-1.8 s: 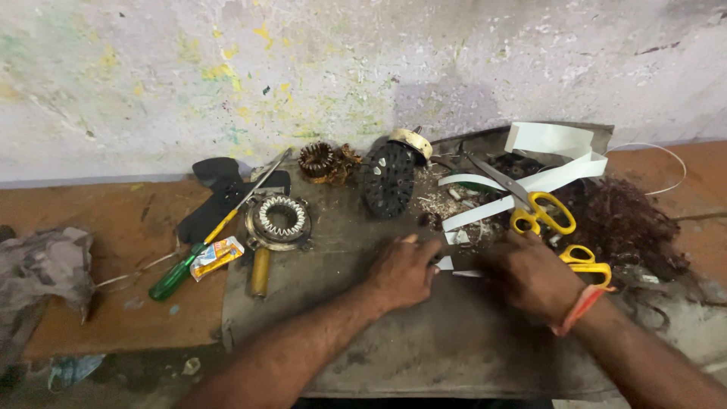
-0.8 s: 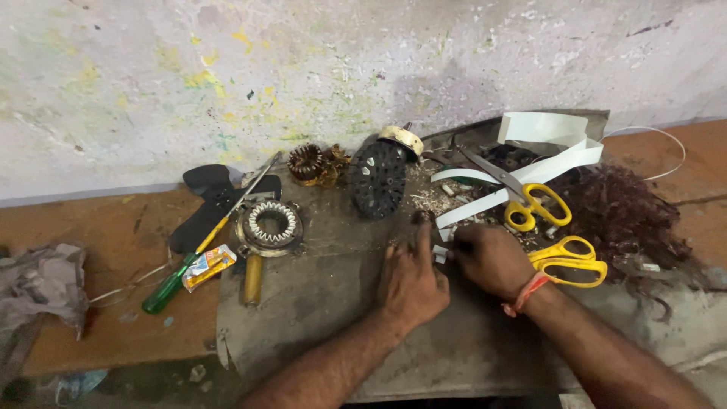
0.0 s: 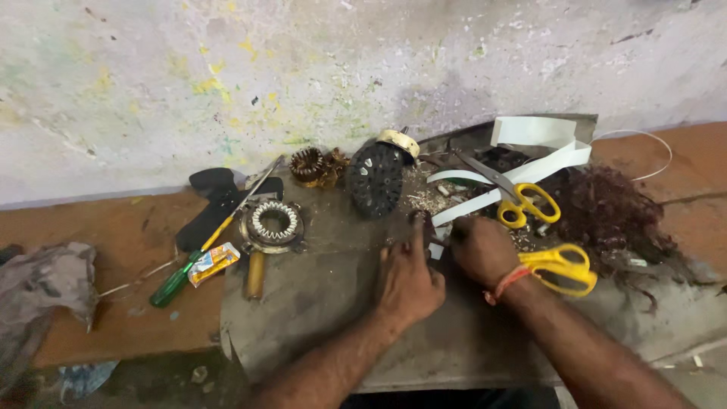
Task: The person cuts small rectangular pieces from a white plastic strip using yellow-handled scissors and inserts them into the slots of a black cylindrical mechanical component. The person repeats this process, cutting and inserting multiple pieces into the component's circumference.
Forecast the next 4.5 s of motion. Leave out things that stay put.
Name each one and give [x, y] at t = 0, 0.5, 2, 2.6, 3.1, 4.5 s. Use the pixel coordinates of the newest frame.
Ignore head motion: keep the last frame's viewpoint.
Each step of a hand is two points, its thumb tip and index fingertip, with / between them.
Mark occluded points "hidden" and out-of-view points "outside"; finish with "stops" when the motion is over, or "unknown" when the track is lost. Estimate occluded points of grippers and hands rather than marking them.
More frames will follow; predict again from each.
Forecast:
small white plastic piece: [435, 251] [433, 247] [435, 245] [429, 240] [332, 114] [379, 160]
smaller yellow-handled scissors: [540, 265] [524, 275] [543, 257] stops
left hand: [431, 276]/[411, 218] [419, 253]/[413, 198] [415, 251]/[431, 220] [420, 240]/[432, 219] [330, 116]/[328, 109] [374, 159]/[366, 162]
right hand: [447, 240]/[454, 234] [446, 261]/[438, 247] [459, 276]/[446, 259] [464, 253]/[452, 234] [372, 160]/[383, 155] [398, 188]/[399, 183]

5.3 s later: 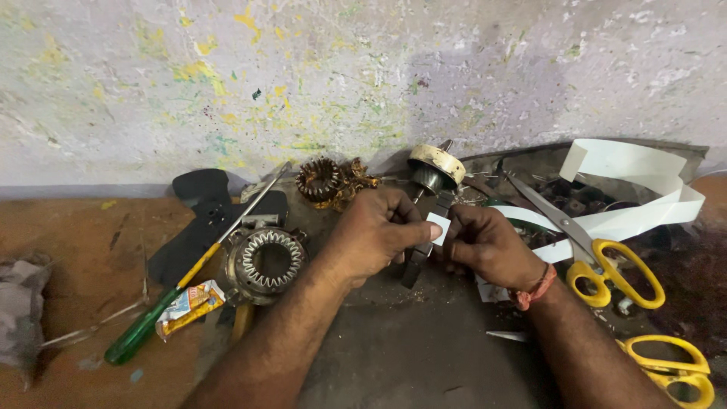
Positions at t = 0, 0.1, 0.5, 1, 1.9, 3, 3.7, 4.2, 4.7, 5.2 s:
small white plastic piece: [437, 228] [438, 229] [438, 229] [413, 209] [486, 270] [499, 366] [501, 371] [502, 373] [498, 374] [497, 376]
black slotted cylindrical stator: [424, 245] [424, 246] [424, 246] [413, 234] [404, 229] stops
left hand: [437, 229]/[416, 230] [437, 230]/[416, 232] [437, 230]/[418, 231] [409, 212]/[402, 209] [501, 279]/[491, 250] [492, 358]/[486, 310] [486, 365]/[489, 342] [489, 366]/[492, 344] [476, 370]/[497, 332] [477, 382]/[487, 347]
right hand: [447, 250]/[449, 245] [446, 251]/[450, 245] [446, 251]/[453, 246] [431, 238]/[440, 238] [532, 216]/[533, 230] [513, 369]/[506, 348] [517, 374]/[503, 355] [513, 373]/[508, 365] [529, 387]/[507, 371] [548, 404]/[513, 373]

